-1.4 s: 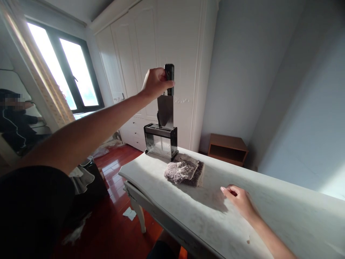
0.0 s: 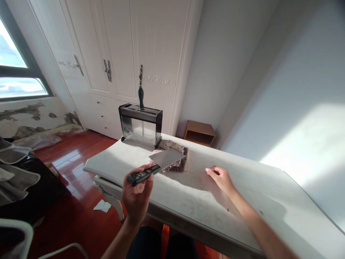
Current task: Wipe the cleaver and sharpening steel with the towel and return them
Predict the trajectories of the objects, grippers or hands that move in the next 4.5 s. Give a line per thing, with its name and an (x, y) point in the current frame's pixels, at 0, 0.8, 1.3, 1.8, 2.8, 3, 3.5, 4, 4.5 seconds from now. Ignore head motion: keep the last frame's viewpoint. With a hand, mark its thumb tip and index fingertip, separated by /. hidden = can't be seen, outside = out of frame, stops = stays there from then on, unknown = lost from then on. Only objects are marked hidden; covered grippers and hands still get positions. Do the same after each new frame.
steel cleaver with black handle: (162, 162) (162, 165) (163, 155) (174, 151) (219, 153) (222, 154) (225, 155) (222, 154) (218, 156)
fluffy brown and beige towel: (176, 160) (176, 160) (171, 162) (184, 165) (227, 169) (223, 168) (219, 165) (217, 164) (222, 165)
left hand: (153, 177)/(144, 172) (143, 184)/(142, 187) (146, 176)/(143, 180) (162, 172)/(155, 178) (206, 173)/(201, 171) (206, 175)/(202, 172) (207, 173)/(205, 170) (207, 172)/(204, 170) (201, 171)/(200, 168)
right hand: (207, 169)/(209, 176) (187, 165)/(184, 159) (177, 155)/(182, 161) (196, 162)/(196, 163) (233, 163)/(230, 162) (222, 163)/(223, 163) (220, 160)/(217, 160) (220, 159)/(218, 160) (228, 157)/(227, 158)

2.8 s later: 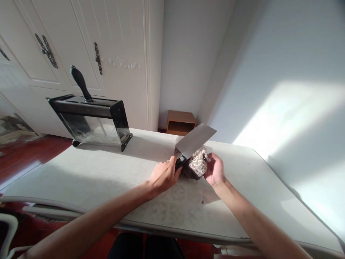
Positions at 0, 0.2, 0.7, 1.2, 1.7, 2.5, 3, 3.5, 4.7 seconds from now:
steel cleaver with black handle: (192, 144) (196, 145) (198, 145) (195, 146) (191, 148) (185, 149) (183, 150) (183, 145) (190, 144)
fluffy brown and beige towel: (196, 165) (191, 164) (187, 161) (185, 159) (193, 159) (201, 157) (201, 157) (201, 157) (194, 155)
left hand: (180, 168)/(175, 166) (180, 170)/(177, 167) (180, 168)/(179, 165) (179, 167)/(177, 165) (174, 167)/(173, 164) (164, 166)/(163, 164) (164, 166)/(162, 165) (166, 163)/(164, 163) (178, 165)/(175, 167)
right hand: (206, 153)/(203, 152) (194, 155)/(196, 155) (192, 152)/(191, 152) (193, 151)/(192, 151) (201, 147)/(201, 148) (209, 145)/(213, 144) (208, 146)/(210, 146) (210, 149)/(211, 146) (193, 155)/(195, 142)

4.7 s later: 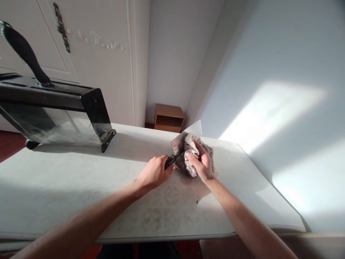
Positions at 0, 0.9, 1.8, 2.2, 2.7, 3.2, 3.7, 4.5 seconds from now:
steel cleaver with black handle: (183, 142) (183, 141) (181, 143) (184, 143) (180, 152) (183, 152) (181, 150) (180, 139)
fluffy brown and beige towel: (192, 157) (191, 164) (195, 157) (197, 157) (206, 154) (209, 155) (205, 156) (204, 155)
left hand: (171, 165)/(167, 168) (174, 165)/(167, 170) (171, 166)/(166, 169) (170, 169)/(168, 170) (167, 174)/(164, 175) (167, 175)/(163, 176) (166, 171)/(160, 172) (171, 166)/(159, 170)
right hand: (187, 154)/(189, 140) (183, 161)/(178, 152) (190, 150)/(188, 142) (174, 163)/(171, 145) (186, 150)/(190, 134) (197, 142)/(200, 133) (207, 143)/(206, 136) (209, 142)/(205, 137)

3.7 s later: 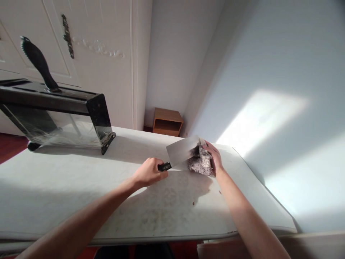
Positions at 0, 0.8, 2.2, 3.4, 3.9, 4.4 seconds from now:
steel cleaver with black handle: (179, 153) (178, 142) (179, 149) (178, 145) (179, 152) (182, 150)
fluffy brown and beige towel: (202, 159) (200, 158) (197, 161) (194, 161) stops
left hand: (164, 173)/(158, 174) (169, 168)/(157, 172) (165, 165)/(160, 170) (160, 171)/(155, 170) (161, 175)/(155, 173) (163, 174)/(157, 174)
right hand: (203, 146)/(202, 140) (205, 146)/(201, 141) (175, 162)/(186, 142) (178, 163)/(175, 146) (189, 150)/(197, 135) unknown

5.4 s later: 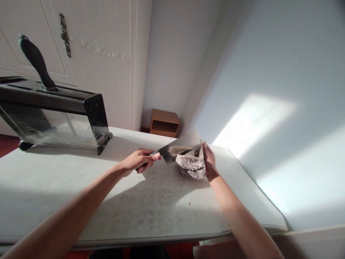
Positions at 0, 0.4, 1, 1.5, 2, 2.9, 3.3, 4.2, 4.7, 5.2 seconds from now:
steel cleaver with black handle: (175, 148) (177, 146) (177, 147) (179, 143) (180, 139) (169, 132) (167, 132) (171, 134) (180, 133) (183, 138)
fluffy brown and beige towel: (191, 163) (190, 162) (186, 164) (182, 171) (182, 176) (181, 173) (181, 172) (183, 155) (175, 166) (172, 169)
left hand: (161, 155)/(159, 161) (162, 155)/(162, 161) (163, 156)/(162, 163) (164, 155)/(164, 161) (164, 155)/(165, 158) (158, 147)/(159, 154) (157, 146)/(157, 154) (163, 151)/(158, 161) (165, 155)/(161, 162) (164, 151)/(160, 163)
right hand: (203, 143)/(198, 145) (203, 143)/(195, 144) (199, 144)/(193, 144) (188, 150)/(186, 151) (179, 157)/(179, 158) unknown

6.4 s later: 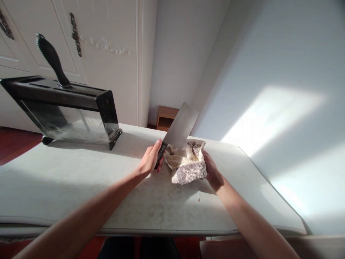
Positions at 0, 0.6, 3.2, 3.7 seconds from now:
steel cleaver with black handle: (178, 130) (181, 134) (175, 140) (174, 137)
fluffy brown and beige towel: (187, 163) (190, 157) (197, 158) (196, 162)
left hand: (162, 139)/(164, 154) (169, 150)/(164, 149) (153, 152)/(150, 156) (156, 154)/(154, 157)
right hand: (193, 151)/(192, 149) (199, 152)/(199, 148) (201, 149)/(202, 147) (199, 150)/(200, 151)

